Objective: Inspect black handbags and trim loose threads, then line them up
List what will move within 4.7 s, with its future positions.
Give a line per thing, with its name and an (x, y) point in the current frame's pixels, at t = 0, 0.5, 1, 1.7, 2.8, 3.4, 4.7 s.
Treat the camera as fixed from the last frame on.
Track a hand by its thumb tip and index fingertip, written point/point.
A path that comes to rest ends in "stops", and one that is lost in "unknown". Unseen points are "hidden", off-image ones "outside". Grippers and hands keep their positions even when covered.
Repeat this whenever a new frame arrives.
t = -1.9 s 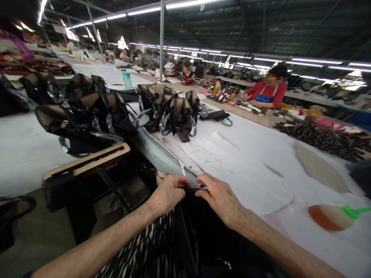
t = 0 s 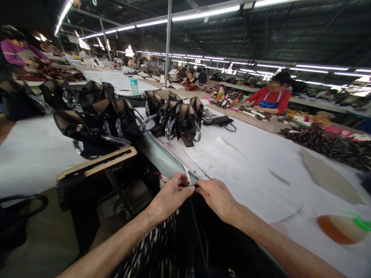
black handbag with plastic-wrapped handles: (212, 241) (183, 220) (202, 255) (210, 261) (207, 265) (205, 254) (211, 264)
left hand: (192, 186)/(191, 182) (165, 209)/(167, 194) (163, 237)/(173, 224) (176, 215)/(180, 205) (174, 218)/(183, 218) (177, 213)/(192, 215) (198, 221)/(206, 222)
right hand: (197, 187)/(199, 196) (192, 170)/(196, 175) (224, 217)/(233, 230) (229, 224)/(238, 238) (224, 226)/(235, 242) (223, 220)/(237, 233) (223, 218)/(237, 229)

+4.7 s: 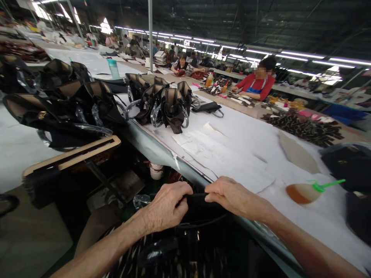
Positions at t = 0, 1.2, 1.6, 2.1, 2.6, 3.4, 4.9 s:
black handbag with plastic-wrapped handles: (196, 236) (151, 224) (145, 228) (140, 230) (131, 236) (140, 232) (174, 221)
left hand: (184, 201)/(192, 201) (160, 184)/(150, 194) (154, 186)/(163, 187) (150, 187)/(155, 196) (148, 187)/(146, 200) (149, 182)/(146, 194) (160, 177)/(154, 189)
right hand: (208, 195)/(219, 204) (171, 188)/(166, 163) (173, 181)/(180, 187) (167, 180)/(173, 187) (158, 181)/(164, 191) (167, 188)/(163, 183) (167, 177)/(162, 178)

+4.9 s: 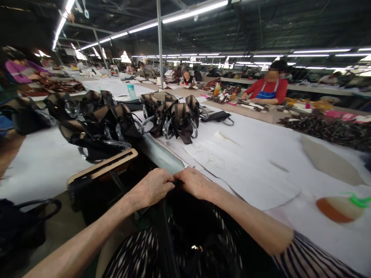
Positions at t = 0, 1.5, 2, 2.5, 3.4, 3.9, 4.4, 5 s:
black handbag with plastic-wrapped handles: (185, 228) (187, 229) (185, 222) (161, 236) (176, 214) (197, 257) (198, 251) (210, 224)
left hand: (171, 185)/(167, 196) (174, 184)/(167, 196) (171, 181)/(168, 192) (172, 185)/(175, 191) (166, 206)/(171, 179) unknown
right hand: (179, 186)/(174, 186) (204, 206)/(205, 215) (204, 196)/(202, 197) (162, 211)/(162, 202) unknown

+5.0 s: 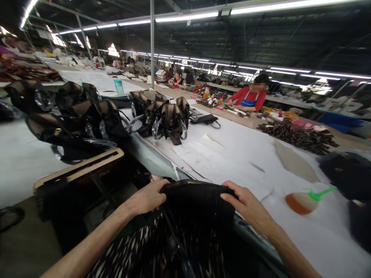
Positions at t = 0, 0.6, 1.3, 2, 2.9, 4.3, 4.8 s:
left hand: (163, 201)/(173, 194) (180, 192)/(181, 194) (179, 188)/(176, 192) (177, 186)/(176, 192) (178, 187)/(177, 192) (182, 186)/(186, 190) (182, 188)/(186, 190)
right hand: (224, 194)/(221, 194) (224, 195)/(221, 195) (221, 204)/(216, 199) (218, 198)/(214, 203) (218, 196)/(214, 198) (206, 198)/(208, 203) (213, 196)/(219, 207)

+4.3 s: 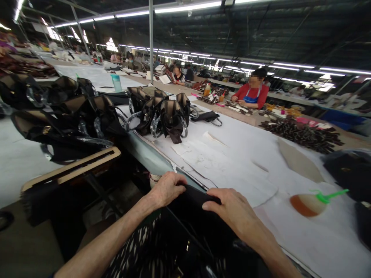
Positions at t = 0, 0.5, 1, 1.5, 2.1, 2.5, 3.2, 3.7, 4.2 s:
black handbag with plastic-wrapped handles: (194, 232) (198, 234) (199, 236) (197, 235) (191, 233) (192, 234) (190, 237) (191, 242) (196, 240)
left hand: (182, 189)/(186, 192) (181, 191)/(186, 193) (183, 198)/(187, 198) (182, 197)/(187, 200) (178, 196)/(185, 201) (178, 199)/(186, 203) (177, 204)/(186, 207) (191, 206)/(190, 213) (193, 208)/(188, 216)
right hand: (208, 202)/(210, 207) (216, 200)/(222, 213) (216, 198)/(227, 209) (215, 194)/(221, 208) (211, 193)/(209, 202) (208, 193)/(205, 200) (202, 194)/(207, 207) (200, 196)/(203, 208) (216, 191)/(210, 199)

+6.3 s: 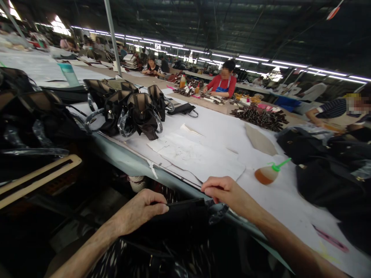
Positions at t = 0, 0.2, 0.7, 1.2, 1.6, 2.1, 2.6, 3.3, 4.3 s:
right hand: (206, 191)/(204, 196) (202, 199)/(203, 207) (206, 202)/(207, 211) (203, 197)/(205, 208) (200, 201)/(200, 209) (207, 198)/(206, 207) (208, 196)/(210, 208) (235, 194)/(228, 197) (256, 220)/(257, 212)

